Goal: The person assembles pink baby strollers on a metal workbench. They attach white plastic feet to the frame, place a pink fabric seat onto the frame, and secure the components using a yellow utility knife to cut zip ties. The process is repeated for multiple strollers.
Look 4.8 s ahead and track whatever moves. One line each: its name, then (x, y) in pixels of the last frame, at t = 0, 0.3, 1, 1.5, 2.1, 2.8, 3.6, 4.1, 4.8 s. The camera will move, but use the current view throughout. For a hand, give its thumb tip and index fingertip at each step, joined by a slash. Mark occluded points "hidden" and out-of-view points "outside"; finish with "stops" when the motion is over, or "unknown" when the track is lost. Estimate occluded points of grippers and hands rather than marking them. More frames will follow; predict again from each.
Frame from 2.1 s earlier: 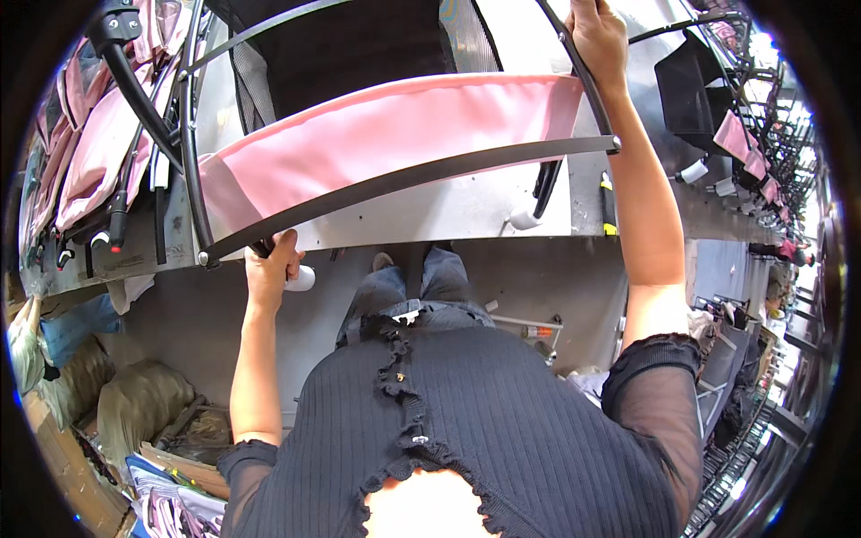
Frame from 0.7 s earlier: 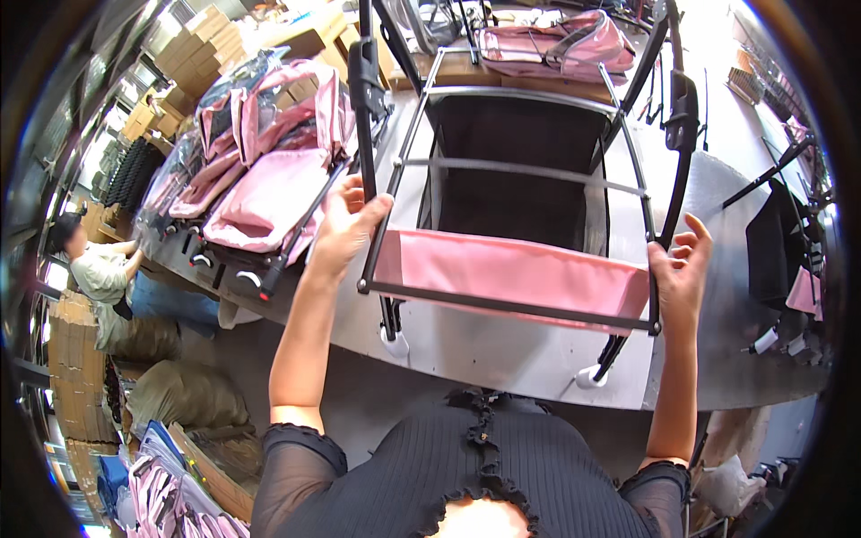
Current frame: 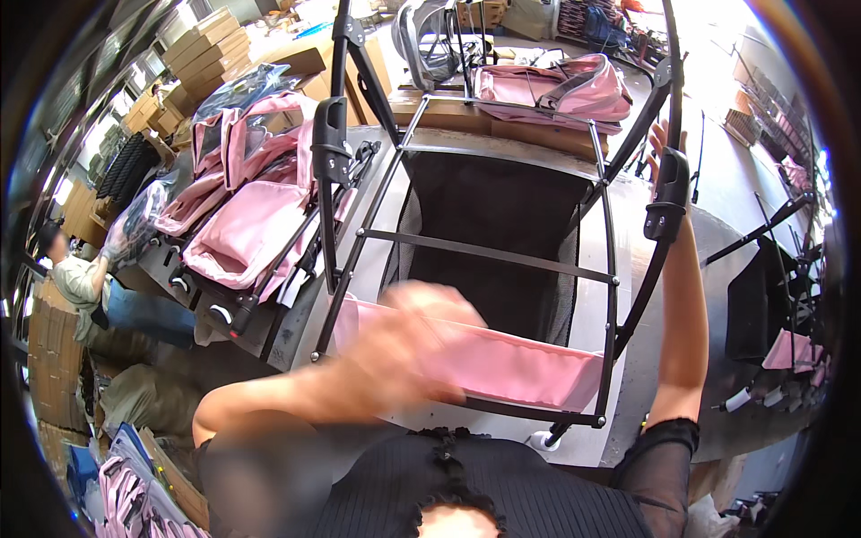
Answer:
black stroller frame with basket and pink strip: (484, 242) (491, 219) (485, 242) (458, 247) (461, 240) (452, 202) (452, 237) (473, 239) (469, 333)
left hand: (454, 402)/(473, 329) (430, 334)/(439, 277) (299, 186)/(299, 229) (319, 225)/(339, 237) (361, 304)/(349, 299) (346, 269)/(356, 266) (291, 410)/(292, 416) (331, 208)/(329, 228) outside/(515, 514)
right hand: (685, 139)/(660, 124) (673, 129)/(649, 128) (647, 190)/(651, 156) (583, 285)/(599, 276) (562, 329)/(579, 313) unknown

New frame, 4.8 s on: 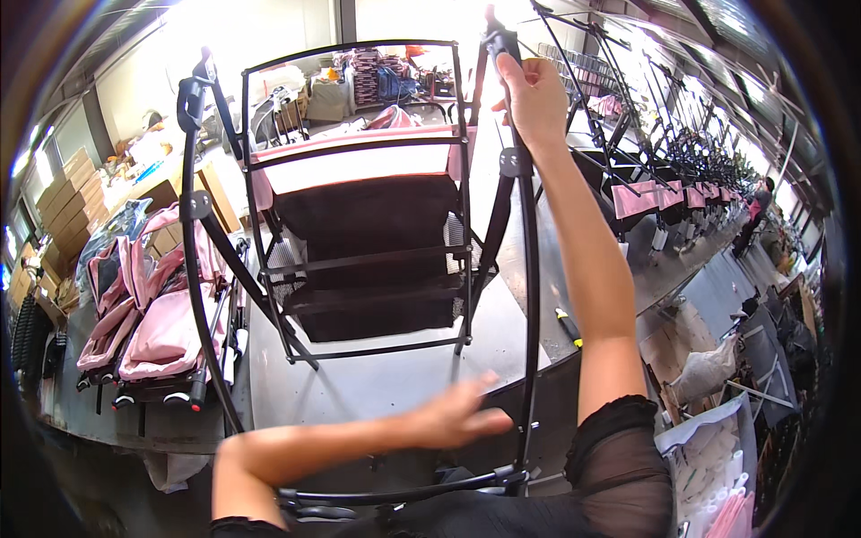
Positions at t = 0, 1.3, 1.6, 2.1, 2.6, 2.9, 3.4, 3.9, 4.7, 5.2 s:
black stroller frame with basket and pink strip: (370, 256) (419, 252) (419, 252) (419, 252) (419, 252) (419, 252) (419, 252) (419, 252) (410, 269) (359, 341)
white foam sleeve: hidden hidden hidden (726, 430) (612, 399) (439, 372) (410, 336) (410, 336) (413, 338) (358, 529)
white foam sleeve: hidden hidden hidden hidden (584, 415) (429, 436) (426, 391) (422, 393) (485, 359) (484, 319)
left hand: (506, 400)/(495, 368) (345, 372)/(329, 371) (653, 435)/(662, 427) (708, 449)/(715, 439) (607, 421)/(608, 398) (440, 382)/(425, 377) (429, 335)/(405, 324) (420, 345)/(393, 328) (434, 330)/(407, 324) (322, 492)/(327, 496)
right hand: (505, 62)/(514, 74) (667, 409)/(676, 400) (711, 462)/(720, 458) (719, 442)/(732, 430) (619, 405)/(599, 396) (445, 378)/(445, 357) (412, 311)/(398, 318) (412, 316)/(401, 320) (484, 379)/(483, 360) (478, 319)/(476, 313)

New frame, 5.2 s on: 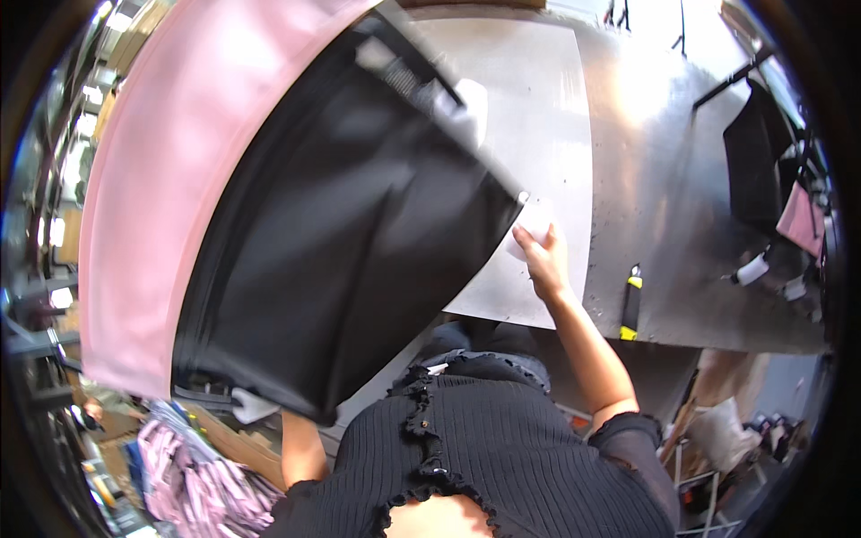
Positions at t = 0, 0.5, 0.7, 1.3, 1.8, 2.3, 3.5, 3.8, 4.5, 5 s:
black stroller frame with basket and pink strip: (323, 215) (281, 300) (284, 309) (324, 203) (469, 125) (418, 206) (399, 297) stops
white foam sleeve: (253, 403) (247, 398) (245, 395) (234, 385) hidden hidden hidden hidden hidden hidden
white foam sleeve: (531, 226) (406, 253) (397, 270) (419, 253) (436, 240) hidden hidden hidden hidden hidden
left hand: (238, 363)/(247, 364) (213, 372)/(219, 375) (217, 365)/(221, 367) (257, 315)/(249, 312) (290, 207)/(294, 237) (491, 304)/(491, 268) (318, 275)/(331, 285) (303, 373)/(307, 372) outside outside
right hand: (514, 228)/(525, 214) (420, 255)/(402, 240) (411, 275)/(396, 260) (435, 152)/(434, 147) (466, 289)/(476, 299) (517, 293)/(489, 324) (518, 313)/(510, 323) (471, 346)/(479, 343) (235, 501)/(237, 496) (200, 508)/(200, 511)

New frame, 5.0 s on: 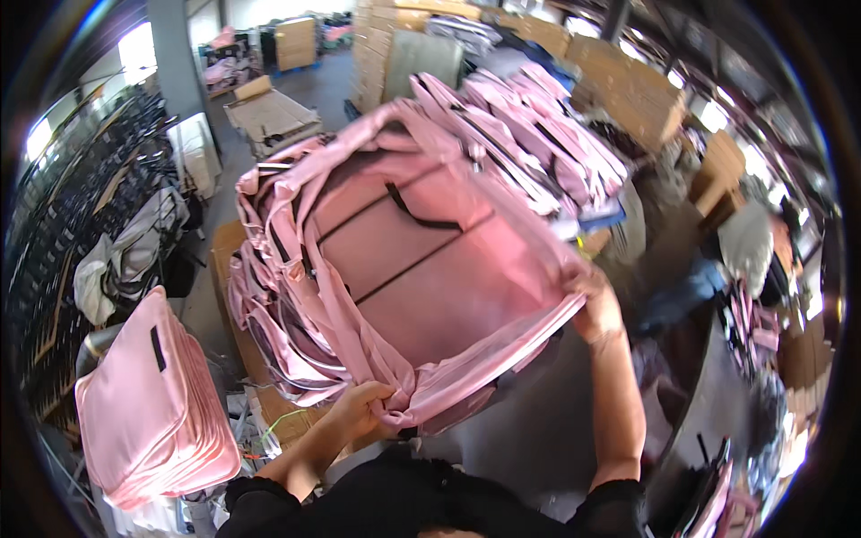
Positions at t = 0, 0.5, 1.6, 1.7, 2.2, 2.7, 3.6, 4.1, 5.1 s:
pink fabric stroller seat with canopy: (424, 262) (685, 519) outside outside outside hidden hidden hidden hidden
flat pink cushion pad: (134, 397) hidden hidden hidden hidden hidden hidden hidden (115, 430)
left hand: (382, 386)/(391, 385) (569, 514)/(586, 509) outside stops

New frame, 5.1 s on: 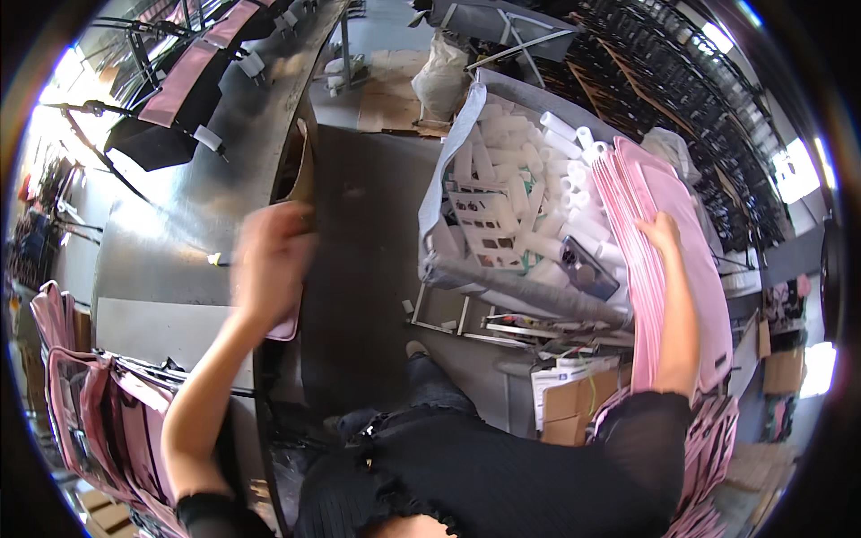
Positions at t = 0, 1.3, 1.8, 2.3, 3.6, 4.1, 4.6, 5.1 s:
black stroller frame with basket and pink strip: (168, 377) (168, 377) (168, 377) (168, 377) (168, 377) (169, 385) (176, 393) (179, 396)
flat pink cushion pad: (686, 256) (390, 17) (147, 505) (147, 460) (161, 466) stops
instruction leaflet in clear bag: (484, 222) (110, 336) hidden hidden hidden hidden hidden hidden
yellow and black utility knife: (222, 258) (222, 258) (222, 258) (222, 258) (217, 353) (211, 379) (206, 380) (216, 364)
left hand: (292, 249)/(291, 228) (106, 359)/(106, 357) (125, 478)/(119, 485) (170, 528)/(166, 529) (165, 404)/(158, 407) (208, 398)/(191, 413) (219, 396)/(193, 413) (215, 393)/(185, 407)
right hand: (637, 224)/(655, 216) outside (142, 475)/(140, 488) (162, 412)/(159, 410) (238, 363)/(234, 366) (226, 389)/(235, 394) (224, 397)/(232, 394) (221, 353)/(233, 377)

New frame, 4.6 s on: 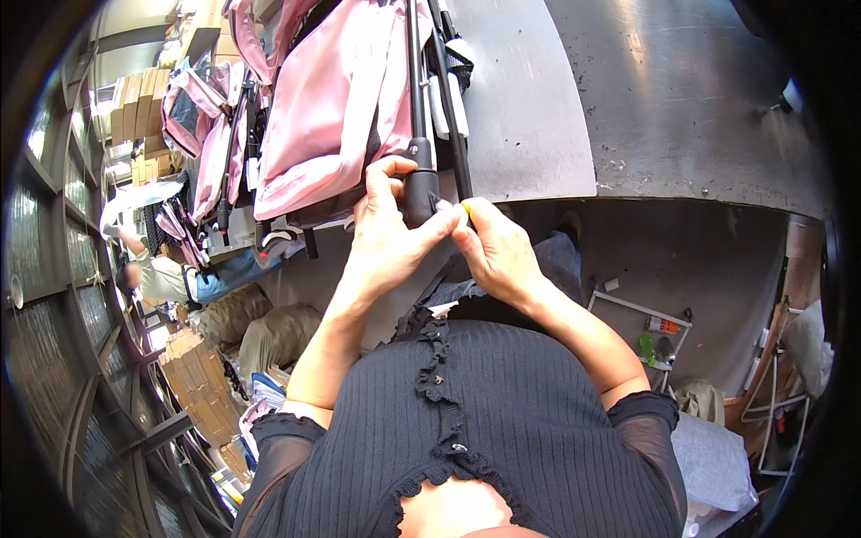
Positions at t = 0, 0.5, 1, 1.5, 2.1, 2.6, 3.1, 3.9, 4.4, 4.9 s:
black stroller frame with basket and pink strip: (420, 134) (420, 134) (311, 218) (293, 200) (290, 177) (289, 182) (376, 150) (170, 222) outside outside
pink fabric stroller seat with canopy: (336, 108) (336, 108) (336, 108) (305, 97) (296, 81) (306, 93) (402, 39) (152, 193) hidden hidden
yellow and black utility knife: (463, 215) (500, 234) (333, 286) (232, 220) (233, 212) (210, 166) (578, 249) (315, 238) (522, 103) (640, 112)
left hand: (451, 214)/(407, 168) (452, 215)/(406, 163) (310, 295)/(322, 301) (279, 193)/(289, 195) (265, 240)/(280, 221) (271, 229)/(275, 223) (342, 221)/(356, 224) (271, 240)/(274, 239) (342, 227)/(341, 228) unknown
right hand: (452, 230)/(464, 218) (518, 211)/(490, 212) (332, 282)/(344, 278) (222, 227)/(235, 210) (256, 234)/(241, 219) (206, 178)/(200, 163) (584, 199)/(575, 206) (315, 207)/(325, 205) (518, 117)/(541, 104) (643, 167)/(676, 151)

